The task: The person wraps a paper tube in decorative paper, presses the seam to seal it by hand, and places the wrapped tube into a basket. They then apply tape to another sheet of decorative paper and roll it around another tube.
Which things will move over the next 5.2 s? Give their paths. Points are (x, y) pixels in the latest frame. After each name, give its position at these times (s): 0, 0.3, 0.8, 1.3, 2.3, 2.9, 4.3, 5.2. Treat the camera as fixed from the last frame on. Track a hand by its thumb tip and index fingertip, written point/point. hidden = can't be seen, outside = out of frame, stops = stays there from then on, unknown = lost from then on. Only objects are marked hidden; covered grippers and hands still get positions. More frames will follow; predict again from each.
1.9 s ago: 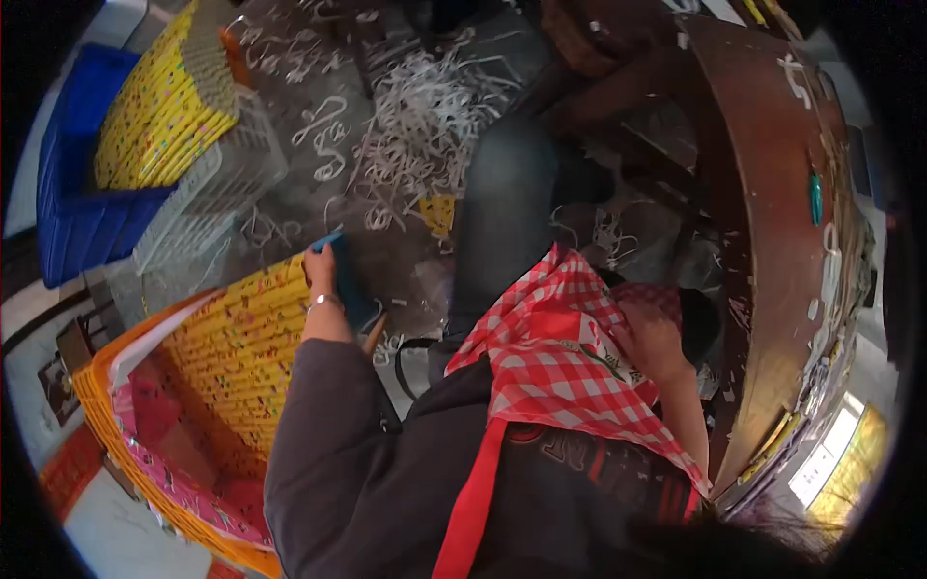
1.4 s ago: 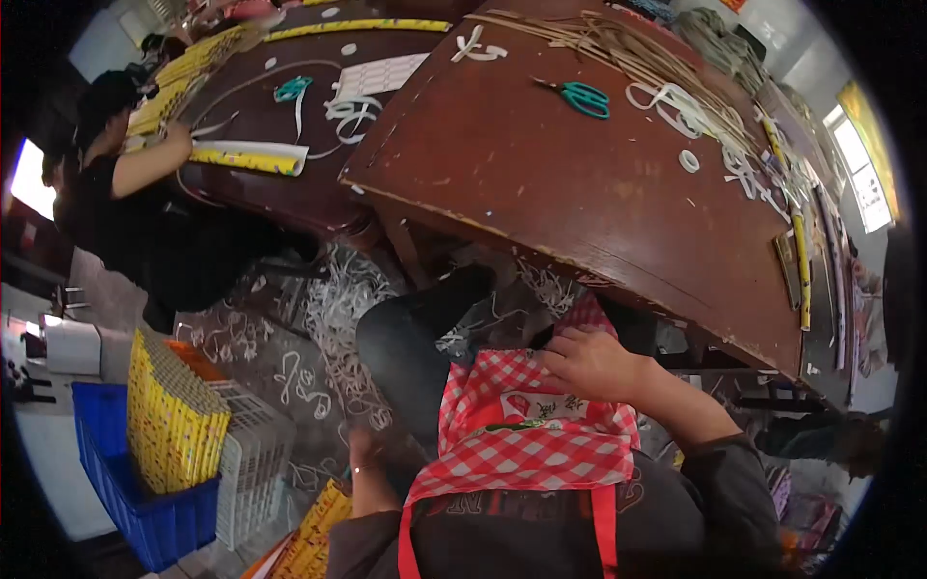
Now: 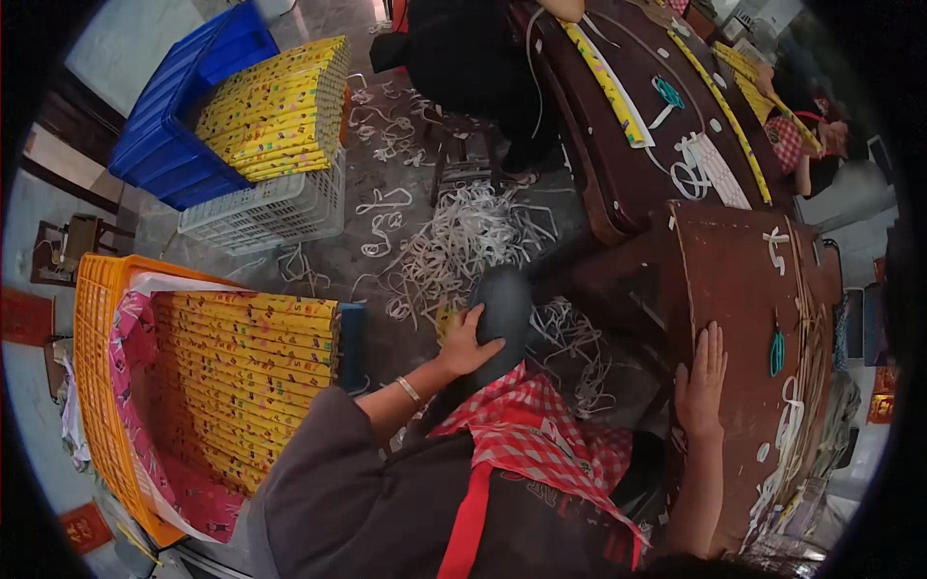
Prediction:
tube with yellow patterned wrapping paper: hidden hidden hidden (269, 108) (792, 82) hidden (726, 465) (703, 489)
left hand: (497, 343)/(478, 304) (397, 223)/(392, 223) (299, 114)/(300, 108) (296, 109)/(298, 104) (777, 111)/(776, 80) (788, 467)/(801, 441) (728, 403)/(745, 402) (715, 402)/(734, 398)
right hand: (686, 367)/(703, 329) (680, 325)/(702, 278) unknown

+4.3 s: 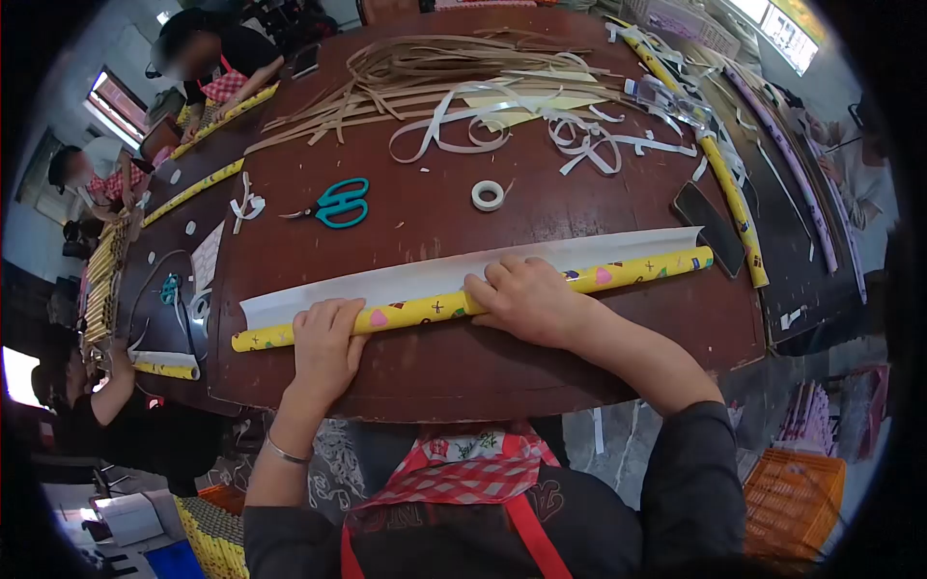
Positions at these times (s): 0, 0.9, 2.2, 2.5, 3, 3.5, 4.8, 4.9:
tube with yellow patterned wrapping paper: (471, 303) (504, 340) (518, 336) (532, 334) (532, 334) (534, 330) (525, 338) (524, 339)
small white tape roll: (488, 195) (488, 195) (533, 195) (554, 253) (561, 272) (568, 290) (536, 274) (536, 274)
left hand: (365, 334)/(360, 308) (357, 364)/(351, 335) (520, 210)/(526, 213) (538, 259)/(549, 264) (550, 280)/(560, 285) (548, 299)/(564, 298) (545, 285)/(535, 289) (543, 285)/(535, 288)
right hand: (481, 322)/(483, 290) (488, 364)/(488, 332) (492, 368)/(482, 335) (506, 364)/(504, 329) (625, 296)/(635, 282) (601, 292)/(599, 277) (683, 277)/(684, 273) (686, 275)/(687, 273)

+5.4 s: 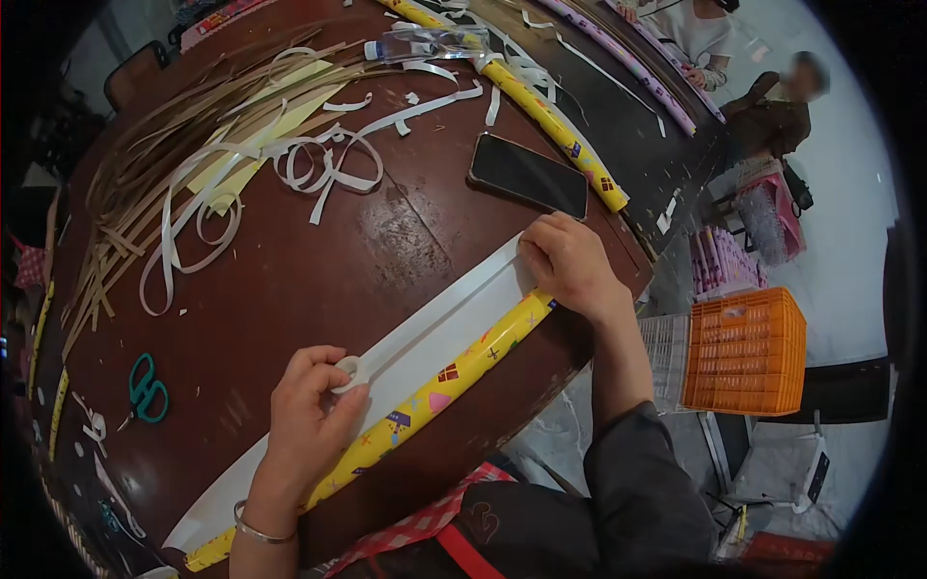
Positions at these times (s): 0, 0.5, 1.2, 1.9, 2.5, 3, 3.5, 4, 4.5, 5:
tube with yellow patterned wrapping paper: (398, 423) (417, 407) (420, 400) (421, 400) (419, 397) (420, 396) (420, 396) (416, 406) (409, 414) (403, 409)
right hand: (529, 248)/(531, 247) (531, 246)/(534, 240) (535, 239)/(535, 235) (534, 238)/(533, 235) (533, 241)/(533, 235) (533, 244)/(534, 238) (531, 241)/(535, 236) (529, 238)/(532, 234) (522, 235)/(523, 228) (523, 276)/(521, 255)

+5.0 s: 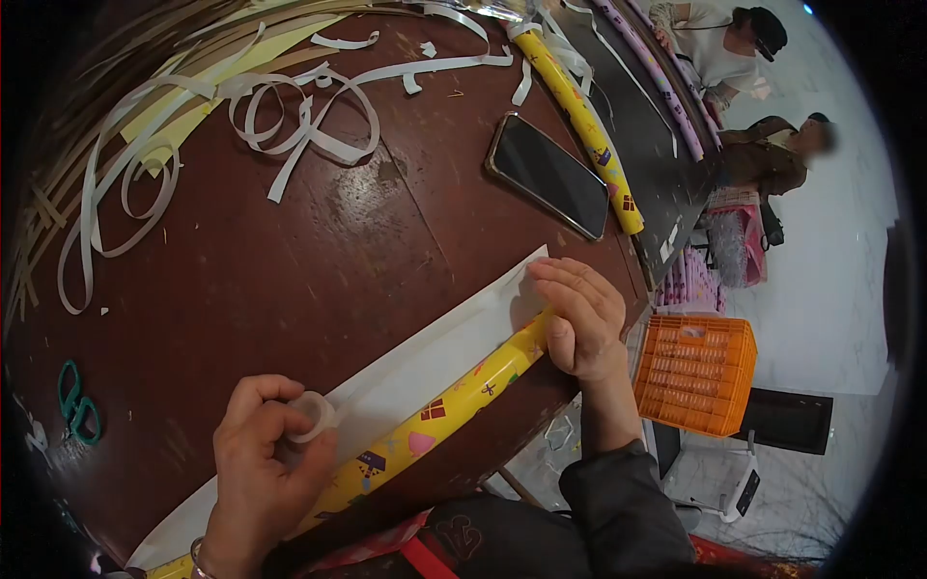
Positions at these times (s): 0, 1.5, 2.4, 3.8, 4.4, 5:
tube with yellow patterned wrapping paper: (385, 457) (352, 483) (350, 488) stops
small white tape roll: (309, 417) (238, 466) (221, 468) hidden (226, 468) (227, 468)
left hand: (326, 436)/(304, 431) (250, 484)/(233, 479) (242, 472)/(217, 487) unknown
right hand: (544, 311)/(542, 282) (485, 355)/(489, 289) (485, 352)/(483, 290) (497, 339)/(488, 287) stops

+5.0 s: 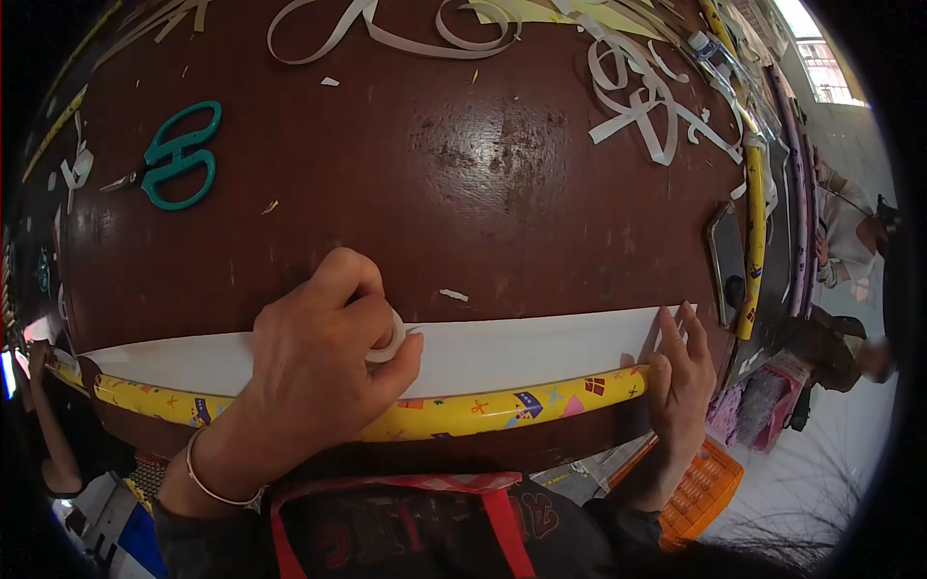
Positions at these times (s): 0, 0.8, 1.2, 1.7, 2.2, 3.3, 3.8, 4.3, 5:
tube with yellow patterned wrapping paper: (429, 417) (418, 416) (417, 415) (417, 413) (419, 413) (406, 421) (352, 417) (353, 420) (342, 423)
small white tape roll: (380, 334) (384, 337) (386, 338) (386, 338) (387, 340) (393, 330) (322, 336) (109, 386) (108, 352)
left hand: (401, 341)/(371, 353) (402, 341)/(367, 354) (399, 340)/(364, 358) (403, 343)/(369, 354) (404, 345)/(374, 353) (406, 335)/(380, 335) (338, 366)/(305, 343) (117, 411)/(104, 389) (116, 351)/(104, 358)
right hand: (657, 357)/(665, 315) (664, 352)/(667, 311) (664, 353)/(668, 312) (665, 351)/(667, 312) (659, 353)/(667, 315) (422, 439)/(431, 354) (423, 434)/(430, 359) (428, 438)/(436, 360) (425, 449)/(440, 365)

